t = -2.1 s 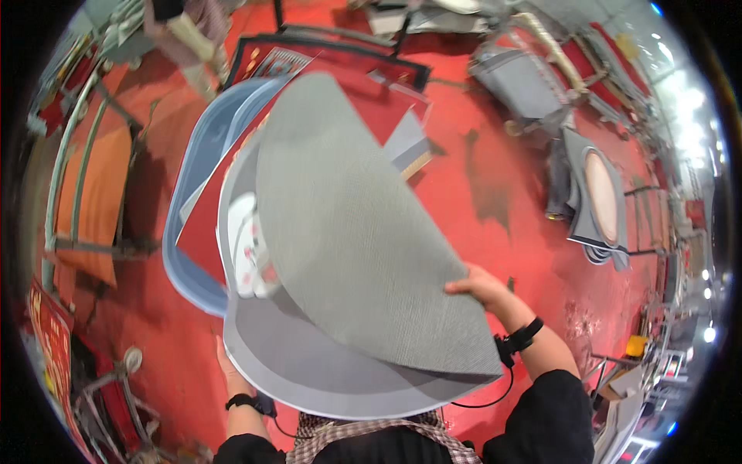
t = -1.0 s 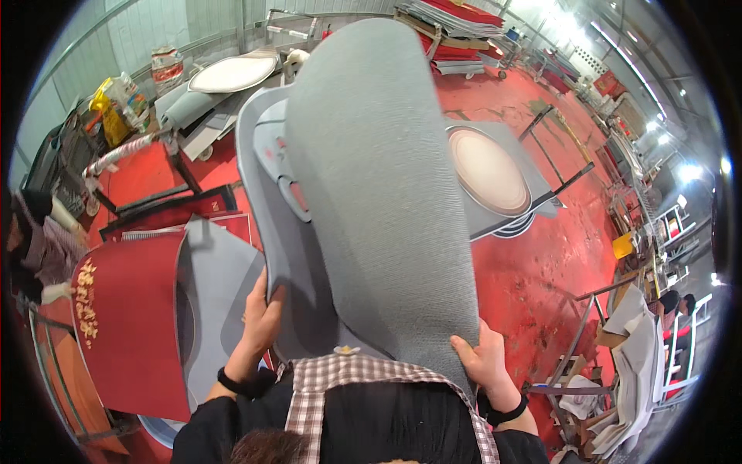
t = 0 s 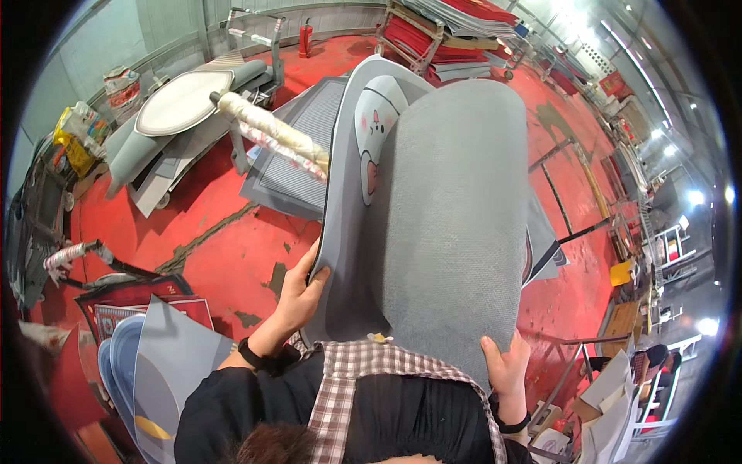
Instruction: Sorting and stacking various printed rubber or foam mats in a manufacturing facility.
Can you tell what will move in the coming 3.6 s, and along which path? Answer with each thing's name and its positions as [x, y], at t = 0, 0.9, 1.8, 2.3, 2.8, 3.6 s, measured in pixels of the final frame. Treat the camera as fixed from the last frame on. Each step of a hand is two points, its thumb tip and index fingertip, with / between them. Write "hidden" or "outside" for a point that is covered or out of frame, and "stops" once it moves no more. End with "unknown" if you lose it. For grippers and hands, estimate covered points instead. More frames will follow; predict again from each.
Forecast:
grey oval bunny mats: [429, 215] [336, 139] stops
grey mat with gold geometric design: [172, 369] [172, 369] [172, 369] [172, 369] [172, 369] [148, 384]
left hand: [325, 270]/[323, 236] [234, 176]/[219, 171] [277, 446]/[263, 447] [284, 463]/[281, 463] [265, 429]/[267, 427] [240, 440]/[249, 441]
right hand: [490, 337]/[497, 323] [398, 183]/[396, 186] [279, 296]/[278, 296] [224, 353]/[224, 348] [210, 337]/[211, 333] [155, 367]/[160, 367]

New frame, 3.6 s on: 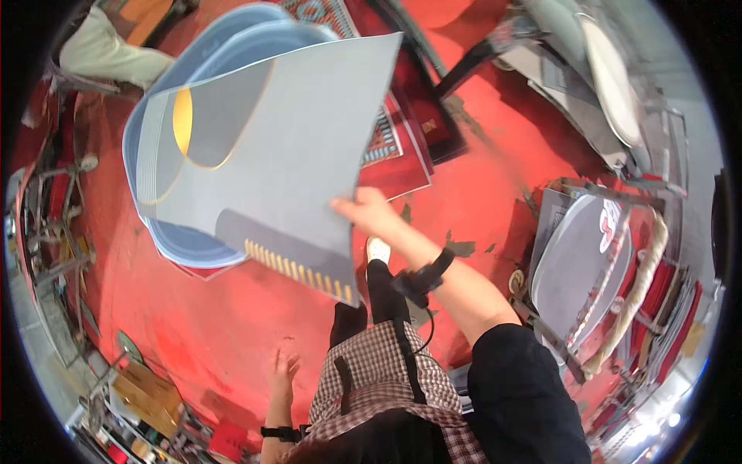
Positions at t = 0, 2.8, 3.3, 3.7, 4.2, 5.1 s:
grey mat with gold geometric design: [272, 157] [626, 336] [585, 250] stops
left hand: [282, 355]/[280, 346] [702, 307]/[700, 306] [575, 232]/[562, 210] [471, 351]/[455, 337] [322, 399]/[312, 385] [294, 306]/[293, 296]
right hand: [339, 204]/[338, 204] [643, 384]/[642, 381] [636, 318]/[634, 315] [631, 314]/[628, 310] [518, 272]/[512, 265] [402, 163]/[405, 160]

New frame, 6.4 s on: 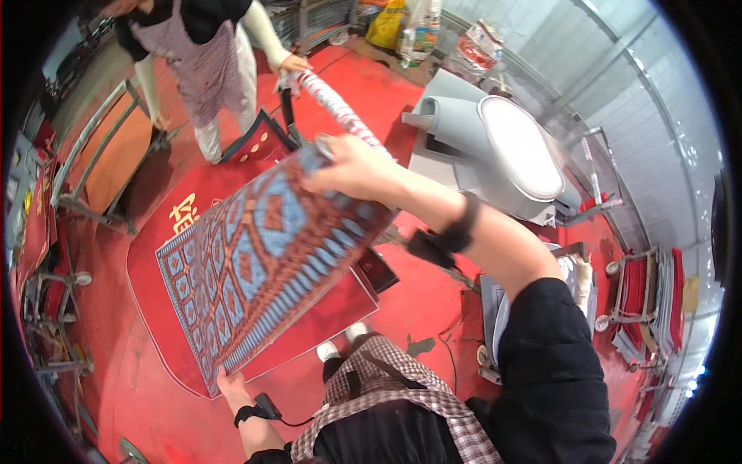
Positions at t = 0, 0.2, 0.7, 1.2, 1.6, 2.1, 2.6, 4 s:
blue and brown diamond-patterned mat: [255, 255] [255, 244] [549, 139] [560, 137] [537, 158] [537, 158] hidden hidden
red 'GET RICH' mats with gold characters: [197, 220] [197, 220] [197, 220] [197, 220] [197, 220] [259, 282] [261, 222] [283, 229]
left hand: [221, 363]/[221, 355] [237, 357]/[235, 349] [563, 139]/[547, 120] [560, 218]/[560, 205] [360, 377]/[345, 371] [312, 422]/[303, 418] [302, 398]/[293, 394] [268, 341]/[262, 332]
right hand: [310, 185]/[318, 173] [301, 118]/[318, 99] [657, 164]/[654, 158] [631, 172]/[632, 169] [453, 267]/[450, 263] [361, 288]/[367, 264] [349, 259]/[359, 246] [357, 265]/[368, 254]

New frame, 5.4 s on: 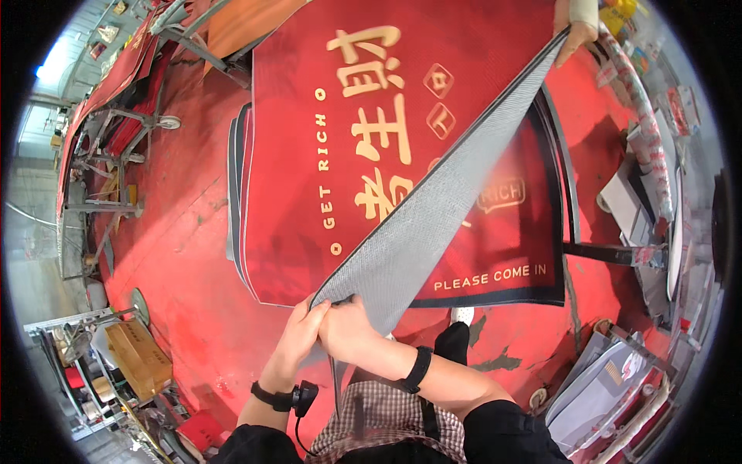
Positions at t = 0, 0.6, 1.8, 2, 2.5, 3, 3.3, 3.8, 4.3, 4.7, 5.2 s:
red 'GET RICH' mats with gold characters: [388, 162] [293, 151] [354, 188] [374, 204] [423, 220] [395, 205] [320, 238] [166, 250] [105, 239] [84, 175] [74, 110]
left hand: [326, 302]/[336, 295] [261, 303]/[271, 292] [288, 339]/[280, 331] [274, 299]/[280, 303] [319, 265]/[296, 260] [309, 268]/[307, 283] [236, 362]/[240, 372] [148, 399]/[159, 411] [92, 358]/[98, 367] [63, 279]/[66, 281] [32, 189]/[33, 191]
right hand: [323, 332]/[329, 327] [273, 328]/[276, 321] [367, 217]/[383, 202] [422, 265]/[433, 246] [522, 304]/[543, 283] [463, 295]/[472, 274] [412, 347]/[419, 315] [121, 337]/[119, 316] [62, 294]/[64, 280] [40, 202]/[42, 191] unknown

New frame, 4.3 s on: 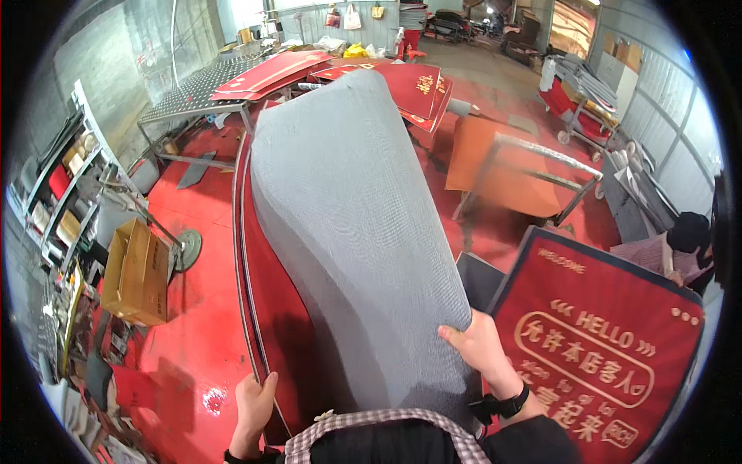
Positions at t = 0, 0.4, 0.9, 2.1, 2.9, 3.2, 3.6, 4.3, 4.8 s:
red 'GET RICH' mats with gold characters: [354, 249] [345, 150] [360, 68] [412, 87] stops
black cartoon animal welcome mats: [479, 278] [479, 278] [479, 278] [479, 278] [486, 356] [502, 359] [487, 335] [532, 359] [492, 365]
left hand: [274, 376]/[267, 388] [279, 219]/[276, 224] [282, 53]/[277, 55] [418, 296]/[423, 301] [425, 301]/[419, 303] [478, 301]/[473, 309] [417, 257]/[418, 259] [504, 297]/[505, 296] [432, 297]/[428, 293]
right hand: [444, 328]/[449, 314] [416, 152]/[424, 146] [410, 37]/[415, 41] [365, 367]/[366, 370] [419, 375]/[418, 373] [442, 363]/[436, 361] [367, 316]/[363, 313] [486, 376]/[476, 386] [452, 404]/[439, 399]

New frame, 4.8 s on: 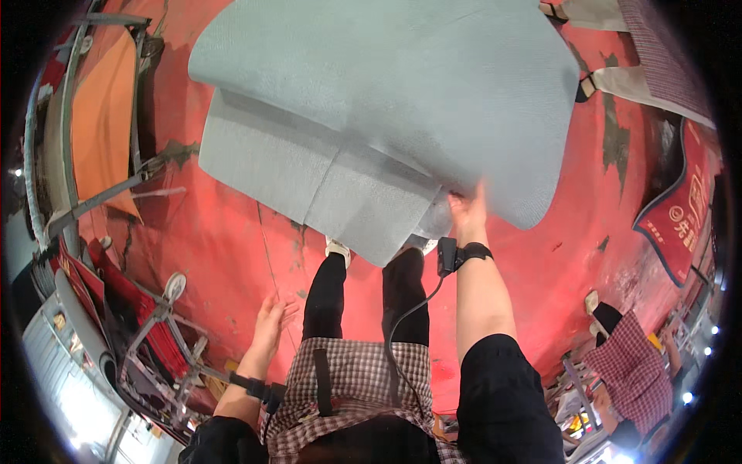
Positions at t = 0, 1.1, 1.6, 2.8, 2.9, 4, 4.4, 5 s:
left hand: [280, 301]/[276, 289] [531, 372]/[506, 362] [589, 413]/[638, 386] unknown

